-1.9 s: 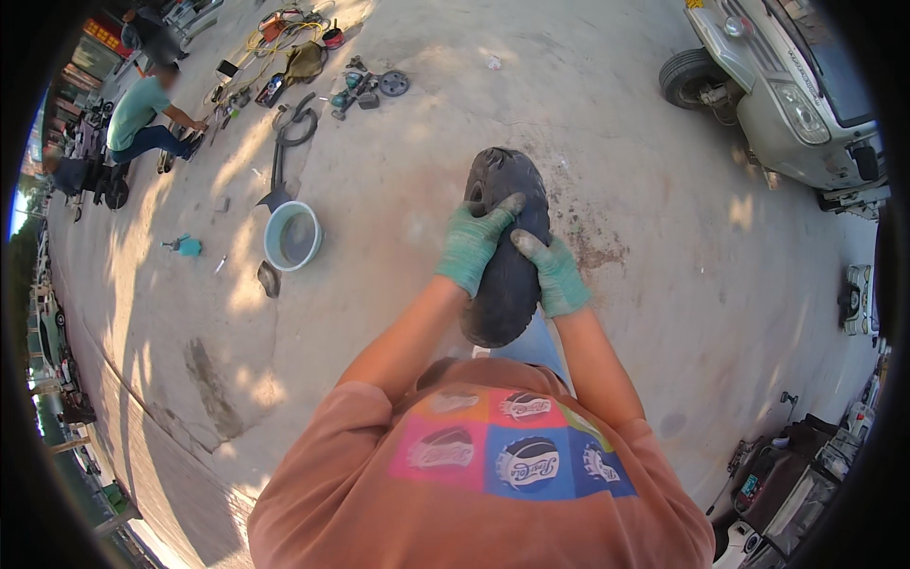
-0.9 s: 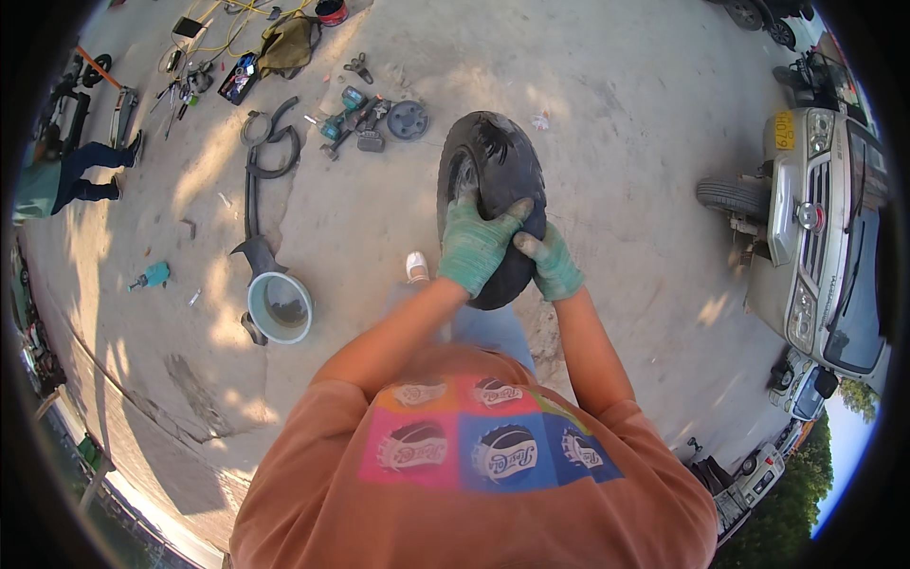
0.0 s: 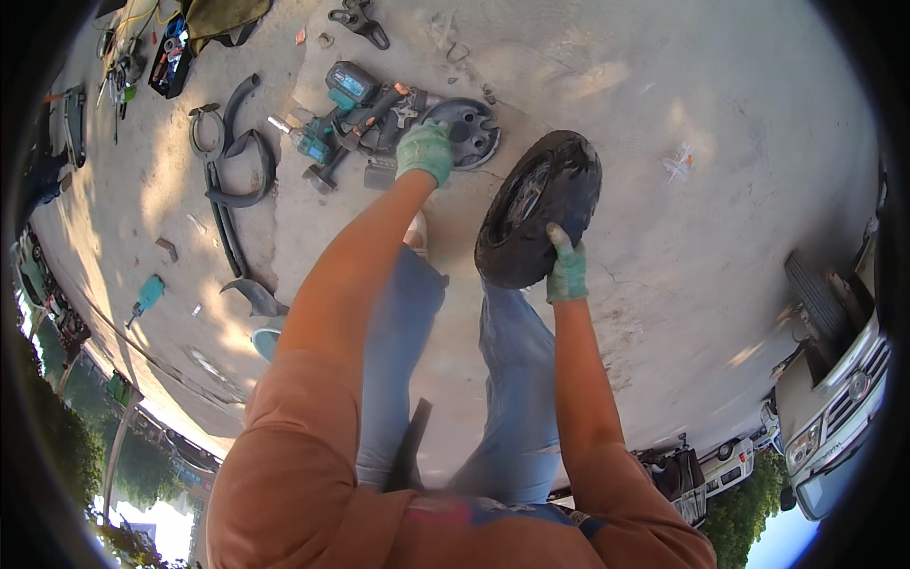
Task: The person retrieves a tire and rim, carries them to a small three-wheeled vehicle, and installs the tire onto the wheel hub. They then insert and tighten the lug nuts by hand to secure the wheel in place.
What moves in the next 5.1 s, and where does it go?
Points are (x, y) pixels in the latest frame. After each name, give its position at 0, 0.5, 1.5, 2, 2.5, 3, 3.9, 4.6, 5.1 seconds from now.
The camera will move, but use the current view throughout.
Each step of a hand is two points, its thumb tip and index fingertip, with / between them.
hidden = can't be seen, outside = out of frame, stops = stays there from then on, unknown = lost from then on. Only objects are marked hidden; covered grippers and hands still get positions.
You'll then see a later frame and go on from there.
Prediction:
black tire on steel rim: (537, 209) (542, 207) (655, 441) (669, 472) (645, 496) (657, 502) (668, 496) (667, 488) (679, 491)
round gray hub cover: (459, 134) (456, 152) (665, 391) (781, 426) (764, 455) (756, 450) (750, 447) (722, 473) (713, 468)
left hand: (446, 145)/(446, 131) (441, 137)/(438, 128) (649, 413)/(629, 372) (794, 432)/(796, 414) (776, 456)/(778, 446) (763, 452)/(765, 444) (752, 450)/(754, 446) (726, 471)/(727, 469) (718, 468)/(718, 465)
right hand: (551, 231)/(555, 215) (559, 233)/(557, 218) (685, 456)/(671, 429) (662, 495)/(666, 477) (633, 517)/(631, 500) (648, 520)/(645, 506) (665, 505)/(660, 499) (667, 492)/(661, 489) (679, 494)/(675, 491)

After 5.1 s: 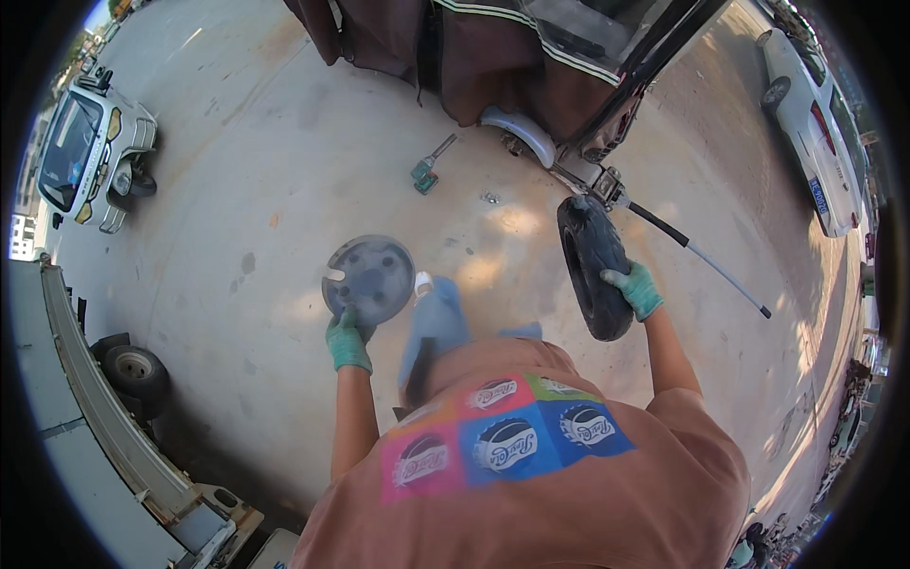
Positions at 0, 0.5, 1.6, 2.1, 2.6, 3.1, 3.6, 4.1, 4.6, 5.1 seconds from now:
black tire on steel rim: (593, 266) (527, 190) (500, 165) (503, 158) (503, 155) (509, 153) (515, 157) stops
round gray hub cover: (368, 280) (431, 183) (460, 236) stops
left hand: (347, 304)/(349, 302) (409, 191)/(406, 191) (472, 221)/(472, 218) (490, 201)/(489, 196) (490, 156)/(480, 131) (489, 147)/(477, 126) (489, 151)/(477, 143) (492, 140)/(483, 134) stops
right hand: (603, 270)/(605, 262) (524, 192)/(535, 192) (507, 167)/(515, 162) (513, 151)/(522, 142) (508, 153)/(507, 141) (530, 191)/(548, 185) (534, 171)/(545, 168) (535, 168)/(548, 164) (538, 170)/(549, 166) (532, 173)/(538, 171)

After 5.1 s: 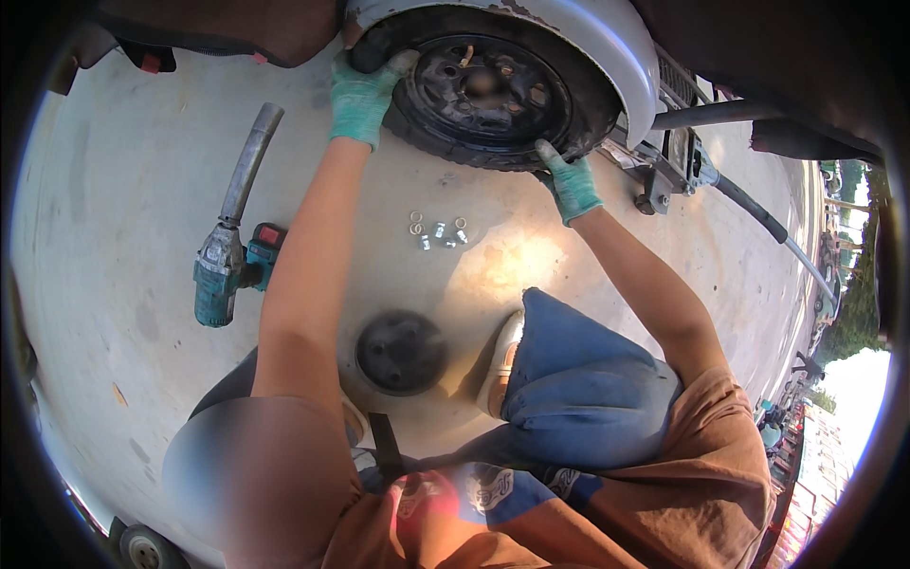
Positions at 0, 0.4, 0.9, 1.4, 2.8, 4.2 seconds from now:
left hand: (414, 54)/(365, 45) (398, 81)/(365, 84) (409, 83)/(369, 77) (415, 78)/(378, 60) (407, 59)/(363, 48) (400, 62)/(369, 52)
right hand: (541, 143)/(547, 131) (541, 144)/(547, 130) (542, 151)/(549, 133) (528, 172)/(535, 147) (543, 160)/(549, 144) (550, 158)/(568, 131)

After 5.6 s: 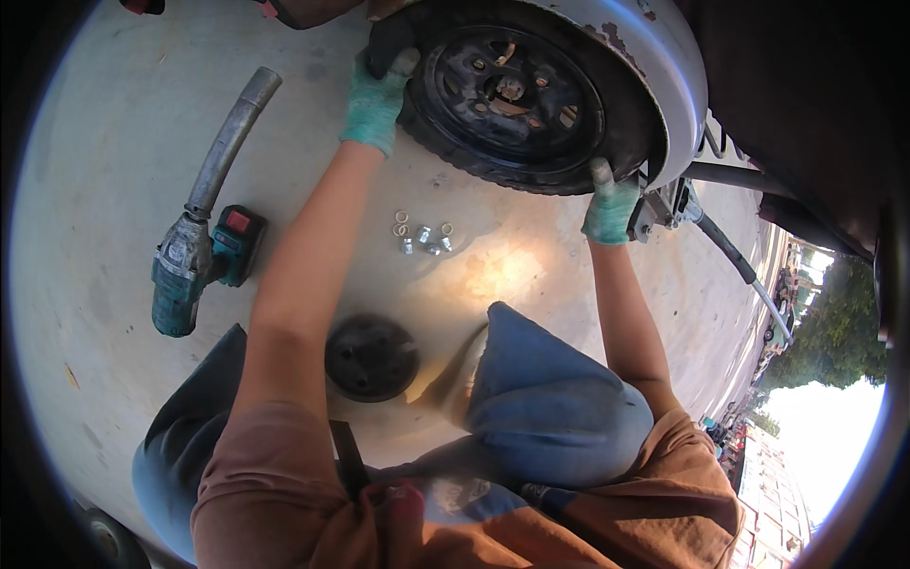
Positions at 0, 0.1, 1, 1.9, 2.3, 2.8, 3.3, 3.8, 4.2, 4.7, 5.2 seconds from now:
metal ring washer: (401, 216) (401, 216) (401, 216) hidden hidden (485, 62) stops
metal ring washer: (446, 229) (446, 229) (446, 229) (445, 218) (529, 151) (543, 78) (542, 83) (544, 77) stops
metal ring washer: (401, 230) (401, 230) (401, 230) (401, 230) (401, 230) (401, 230) (401, 230) (401, 230) (401, 230) (401, 230) (425, 192)
metal ring washer: hidden hidden hidden hidden hidden hidden hidden hidden hidden (406, 228) (462, 180)
left hand: (416, 53)/(380, 43) (415, 53)/(379, 43) (441, 62)/(393, 41) (398, 228)/(410, 215) (407, 220)/(413, 213) (476, 61)/(471, 48) (461, 55)/(463, 46) (472, 56)/(470, 54) (519, 86)/(515, 74) (441, 130)/(453, 119) (391, 251)/(389, 237)
right hand: (592, 159)/(624, 129) (593, 153)/(626, 126) (561, 145)/(588, 123) (447, 227)/(440, 217) (523, 149)/(530, 150) (538, 77)/(544, 78) (540, 83)/(544, 78) (545, 80)/(543, 77) (552, 81)/(541, 68) (468, 170)/(464, 163) (399, 230)/(394, 223)

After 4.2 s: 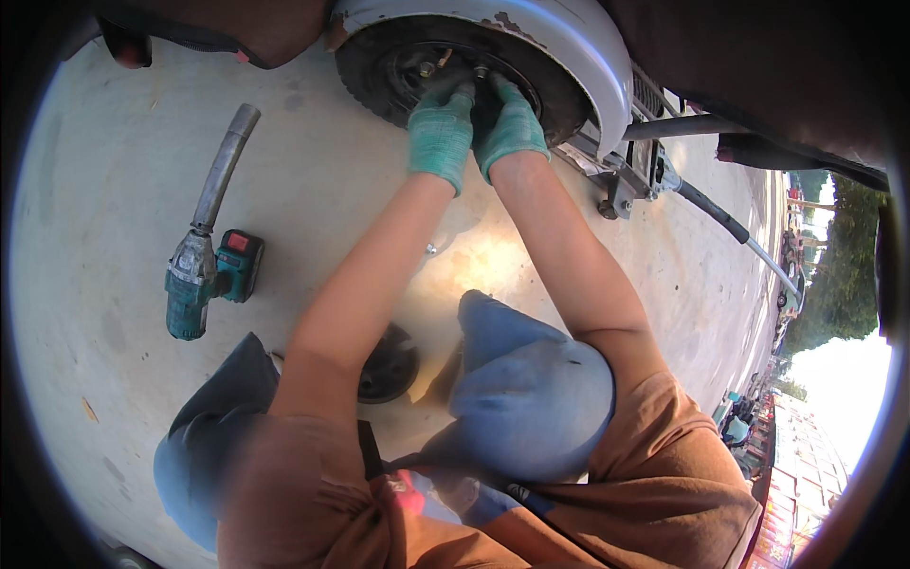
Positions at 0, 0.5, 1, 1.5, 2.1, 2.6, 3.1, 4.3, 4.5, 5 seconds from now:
metal ring washer: (380, 248) (380, 248) (398, 206) (422, 152) (441, 98) stops
metal ring washer: hidden (388, 231) (430, 179) (481, 121) (485, 112) stops
left hand: (466, 87)/(462, 78) (407, 139)/(417, 128) (382, 259)/(378, 246) (419, 149)/(415, 140) (432, 103)/(430, 97) (431, 95)/(434, 93) (473, 111)/(472, 103) (472, 124)/(465, 113) (478, 114)/(469, 101) (481, 108)/(466, 98)
right hand: (497, 78)/(486, 68) (436, 171)/(432, 166) (386, 238)/(381, 232) (483, 123)/(488, 122) (486, 117)/(492, 117) (488, 116)/(492, 115) (494, 116)/(496, 110) (472, 197)/(470, 193) (476, 201)/(473, 198) (476, 211)/(473, 206)

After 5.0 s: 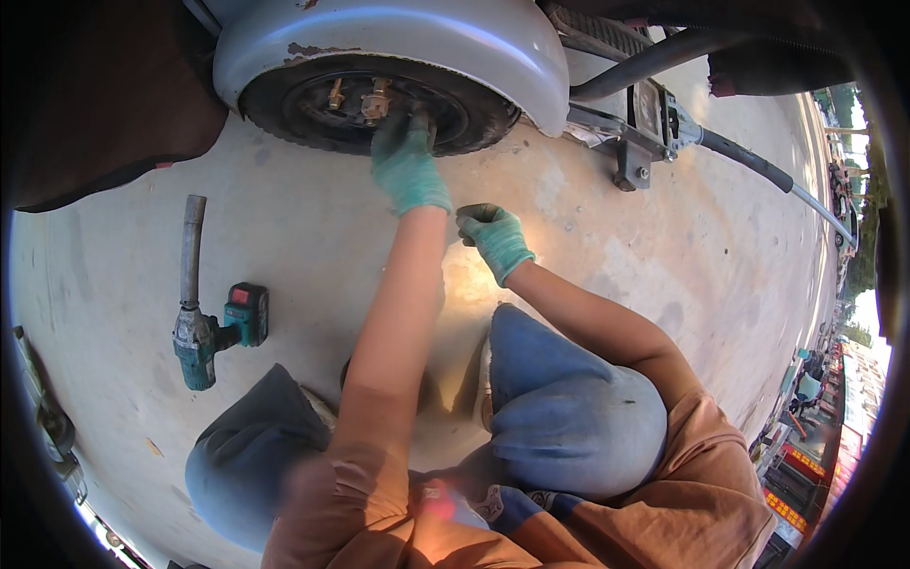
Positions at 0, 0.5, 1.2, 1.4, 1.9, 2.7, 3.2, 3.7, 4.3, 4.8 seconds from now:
chrome lug nut: (419, 265) (419, 265) (419, 265) (418, 261) (429, 212) (394, 100) (391, 81) (392, 83) (391, 83) (405, 77)
bunch of chrome lug nuts: (398, 271) (398, 271) (398, 271) (402, 266) (400, 267) (278, 414) (271, 430) (285, 429) (277, 424) (242, 399)
left hand: (421, 113)/(404, 107) (419, 112)/(399, 104) (401, 244)/(398, 211) (407, 284)/(400, 246) (413, 270)/(410, 261) (301, 389)/(322, 392) (296, 397)/(315, 412) (307, 389)/(325, 409) (303, 388)/(320, 399) (271, 352)/(279, 370)
right hand: (460, 219)/(458, 214) (465, 225)/(463, 221) (425, 266)/(415, 245) (423, 266)/(420, 251) (428, 216)/(431, 208) (400, 99)/(424, 102) (402, 76)/(433, 80) (400, 76)/(425, 83) (399, 84)/(415, 89) (413, 74)/(426, 89)

